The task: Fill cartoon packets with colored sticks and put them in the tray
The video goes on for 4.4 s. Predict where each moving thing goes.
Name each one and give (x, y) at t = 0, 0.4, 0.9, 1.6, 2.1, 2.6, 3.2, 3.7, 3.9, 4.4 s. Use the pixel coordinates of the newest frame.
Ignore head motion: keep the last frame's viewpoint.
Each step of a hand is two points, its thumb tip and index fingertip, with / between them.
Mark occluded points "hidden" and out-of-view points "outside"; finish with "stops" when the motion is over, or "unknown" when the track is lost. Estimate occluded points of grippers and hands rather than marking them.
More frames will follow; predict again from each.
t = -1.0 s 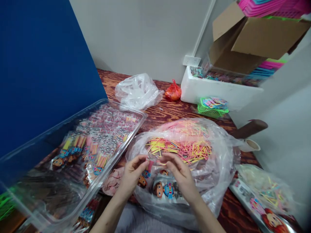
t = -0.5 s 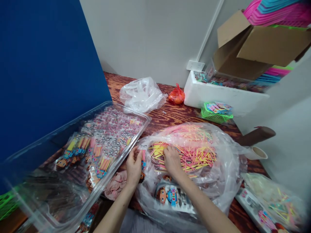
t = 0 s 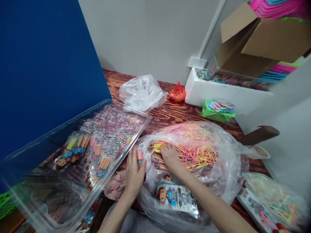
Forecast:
cartoon foil packet: (176, 197) (176, 197) (176, 197) (176, 197) (176, 197) (176, 197) (178, 196) (167, 189) (160, 181) (160, 186)
bunch of yellow sticks: (158, 148) (167, 152) (178, 161) (188, 168) (190, 170) (192, 173) (192, 173) (203, 166) (194, 157) hidden
left hand: (144, 159)/(137, 146) (151, 170)/(148, 153) (172, 173)/(171, 155) (177, 186)/(183, 177) (192, 190)/(194, 168) (179, 196)/(180, 187) (180, 185)/(181, 189) (174, 178)/(179, 181) (165, 170)/(170, 169) (164, 174)/(169, 174)
right hand: (163, 152)/(162, 152) (168, 153)/(167, 157) (178, 163)/(181, 170) (186, 168)/(185, 171) (187, 171)/(181, 169) (187, 172)/(182, 173) (187, 172)/(183, 173) (197, 165)/(193, 164) (192, 159)/(190, 162) (189, 162)/(183, 160)

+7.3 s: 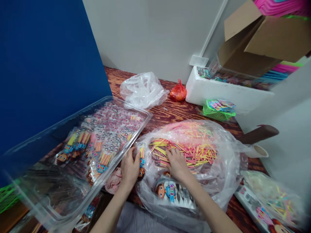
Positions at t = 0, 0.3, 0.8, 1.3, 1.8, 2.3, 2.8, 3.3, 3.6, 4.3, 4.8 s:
bunch of yellow and orange sticks: hidden hidden hidden hidden hidden hidden (181, 152) (186, 160) (190, 166) (194, 157) (198, 164)
left hand: (139, 152)/(136, 149) (139, 160)/(135, 149) (139, 163)/(135, 149) (136, 163)/(130, 150) (136, 163)/(131, 150) (137, 166)/(135, 154) (162, 169)/(164, 160) (191, 176)/(194, 158) (179, 192)/(182, 179) (180, 182)/(181, 186) (178, 181)/(185, 178)
right hand: (168, 164)/(165, 151) (168, 157)/(166, 153) (174, 159)/(172, 158) (165, 152)/(165, 150) (164, 153)/(165, 148) (169, 151)/(166, 148) (183, 156)/(179, 158) (184, 165)/(179, 161) (186, 165)/(183, 166) (190, 157)/(185, 157) (193, 163)/(187, 161)

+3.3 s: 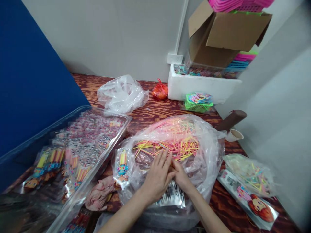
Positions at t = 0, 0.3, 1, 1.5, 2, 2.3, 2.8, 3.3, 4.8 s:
cartoon foil packet: (168, 194) (168, 194) (169, 193) (168, 192) (152, 184) (149, 179) (149, 180) (149, 181) (149, 183)
bunch of yellow and orange sticks: (169, 157) (172, 163) (175, 154) (178, 160) (177, 161) (175, 162) (174, 163) (171, 156) (169, 164)
left hand: (173, 173)/(173, 155) (165, 192)/(167, 178) (165, 181)/(166, 185) (162, 181)/(168, 177) (152, 171)/(158, 168) (149, 167)/(153, 164) (150, 169)/(154, 166) (150, 169)/(155, 168) (148, 171)/(153, 167)
right hand: (166, 164)/(162, 160) (168, 163)/(166, 164) (172, 154)/(167, 155) (173, 160)/(168, 159) (172, 161)/(167, 161) (171, 161)/(166, 162) (170, 163)/(164, 163) (172, 159)/(166, 155) (165, 163)/(159, 161)

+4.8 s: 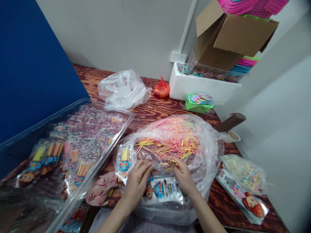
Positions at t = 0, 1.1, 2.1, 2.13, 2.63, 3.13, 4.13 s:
cartoon foil packet: (150, 179) (148, 181) (140, 177) (139, 177) (127, 165) stops
bunch of yellow and orange sticks: (173, 162) (165, 154) (144, 168) (143, 168) (127, 156) stops
left hand: (152, 168)/(156, 164) (151, 165)/(154, 169) (141, 165)/(143, 162) (140, 165)/(143, 162) (124, 155)/(124, 156) (124, 158)/(120, 149) (129, 165)/(125, 151)
right hand: (169, 161)/(163, 159) (166, 148)/(160, 153) (145, 163)/(141, 162) (144, 164)/(140, 162) (151, 148)/(147, 147) (148, 147)/(145, 144) unknown

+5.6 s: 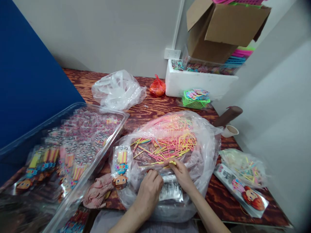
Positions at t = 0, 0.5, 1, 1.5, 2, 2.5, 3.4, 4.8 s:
cartoon foil packet: (167, 188) (163, 187) (148, 177) (151, 178) (147, 177) (129, 169) (125, 163) (123, 163)
bunch of yellow sticks: (173, 162) (173, 163) (174, 162) (169, 146) (150, 164) (128, 157) (123, 155) (124, 155)
left hand: (160, 181)/(162, 187) (157, 178)/(161, 179) (147, 166)/(152, 164) (151, 167)/(156, 166) (143, 168)/(148, 167) (126, 163)/(127, 162) (122, 158)/(118, 149) (166, 158)/(168, 149)
right hand: (169, 163)/(166, 165) (170, 163)/(165, 164) (170, 162)/(166, 164) (168, 143)/(165, 145) (154, 157)/(152, 153) (144, 149)/(140, 151) (146, 145)/(141, 144) (164, 162)/(167, 164)

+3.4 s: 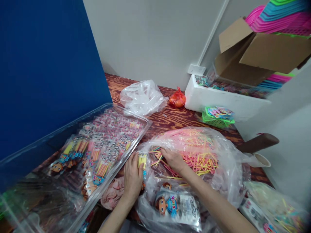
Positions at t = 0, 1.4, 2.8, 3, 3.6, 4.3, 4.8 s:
cartoon foil packet: (178, 207) (178, 207) (179, 206) (176, 204) (166, 188) (154, 189) (151, 193)
bunch of orange sticks: hidden (190, 173) (200, 188) (200, 188) (201, 188) (197, 188) (195, 189)
left hand: (141, 163)/(139, 153) (188, 175)/(190, 165) (179, 192)/(178, 196) (175, 189)/(177, 193) (177, 173)/(170, 176) (162, 175)/(161, 178) (160, 173)/(156, 182)
right hand: (164, 155)/(159, 152) (184, 179)/(187, 181) (195, 186)/(190, 185) (197, 187)/(191, 184) (198, 189)/(192, 183) (194, 188)/(188, 184) (191, 188)/(185, 184)

